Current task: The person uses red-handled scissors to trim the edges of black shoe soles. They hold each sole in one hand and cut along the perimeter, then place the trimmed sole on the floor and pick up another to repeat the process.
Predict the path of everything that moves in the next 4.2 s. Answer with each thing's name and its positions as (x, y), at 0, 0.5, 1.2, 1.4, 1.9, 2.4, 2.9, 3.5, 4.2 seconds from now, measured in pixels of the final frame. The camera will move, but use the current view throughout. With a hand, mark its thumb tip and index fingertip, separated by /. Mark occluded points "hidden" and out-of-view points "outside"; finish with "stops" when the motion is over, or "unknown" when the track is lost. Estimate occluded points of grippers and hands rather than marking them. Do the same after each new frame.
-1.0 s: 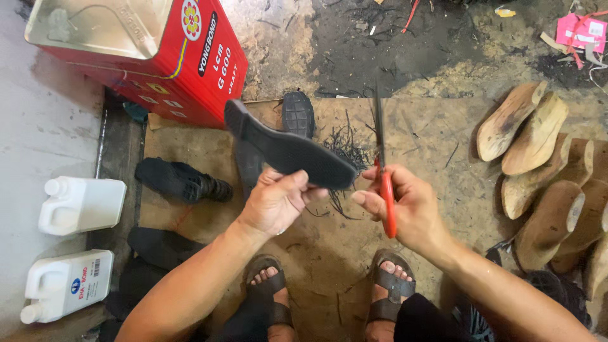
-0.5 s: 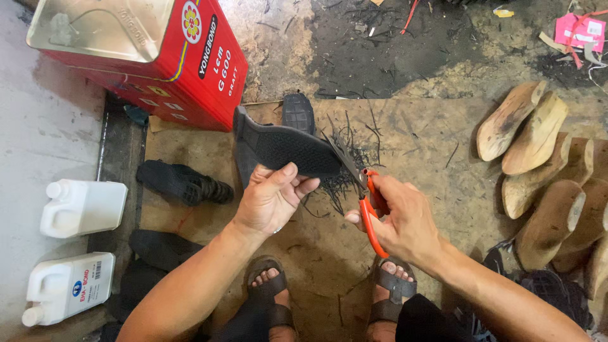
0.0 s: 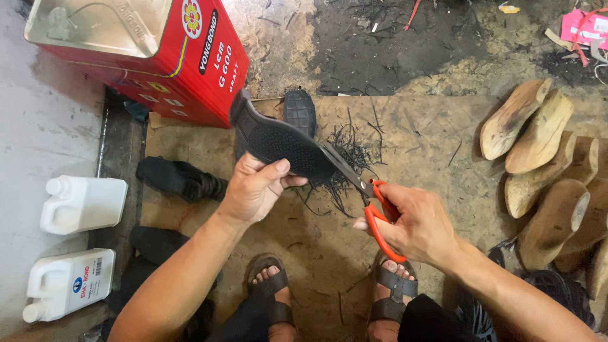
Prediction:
red-handled scissors: (367, 192) (365, 197) (365, 203) (364, 203) (359, 203) (354, 210) (357, 210) (352, 206) (360, 195)
black rubber shoe sole: (280, 143) (276, 147) (307, 166) (296, 161) (296, 167) (293, 174) (316, 184) (317, 198) (307, 173)
left hand: (284, 164)/(292, 147) (279, 169)/(287, 150) (307, 200)/(317, 176) (295, 174)/(294, 143) (295, 176)/(296, 151) (294, 173)/(298, 148) (299, 174)/(308, 160) (306, 177)/(311, 163) (290, 156)/(307, 151)
right hand: (357, 224)/(385, 207) (359, 228)/(372, 208) (354, 227)/(362, 225) (356, 228)/(366, 223) (354, 229)/(373, 213) (347, 234)/(361, 228) (349, 223)/(353, 218) (348, 220)/(352, 219) (353, 216)/(368, 213)

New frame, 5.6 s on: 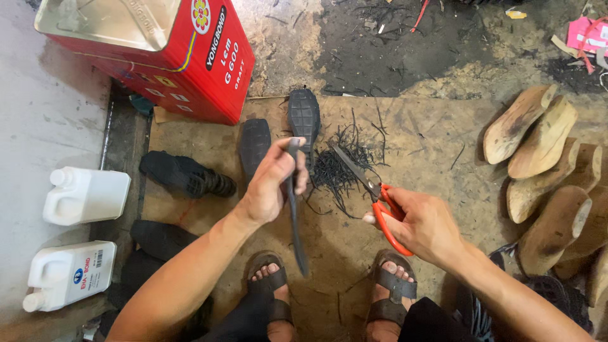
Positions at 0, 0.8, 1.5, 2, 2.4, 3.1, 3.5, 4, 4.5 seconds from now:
red-handled scissors: (376, 193) (365, 196) (372, 192) (373, 191) (380, 185) (376, 179) (377, 156) (399, 60) (340, 58)
black rubber shoe sole: (293, 204) (286, 217) (282, 222) (281, 220) (255, 111) (253, 147) stops
left hand: (290, 159)/(306, 142) (291, 162)/(328, 177) (298, 161)/(319, 194) (296, 161)/(323, 178) (256, 151)/(233, 125) (286, 174)/(274, 161) (312, 150)/(296, 139) (330, 132)/(305, 115) (325, 148)/(301, 130)
right hand: (369, 216)/(389, 206) (365, 223)/(385, 201) (376, 216)/(389, 188) (379, 214)/(393, 191) (383, 208)/(400, 191) (371, 201)/(396, 194) (375, 176)/(381, 167) (397, 79)/(419, 85) (341, 82)/(363, 82)

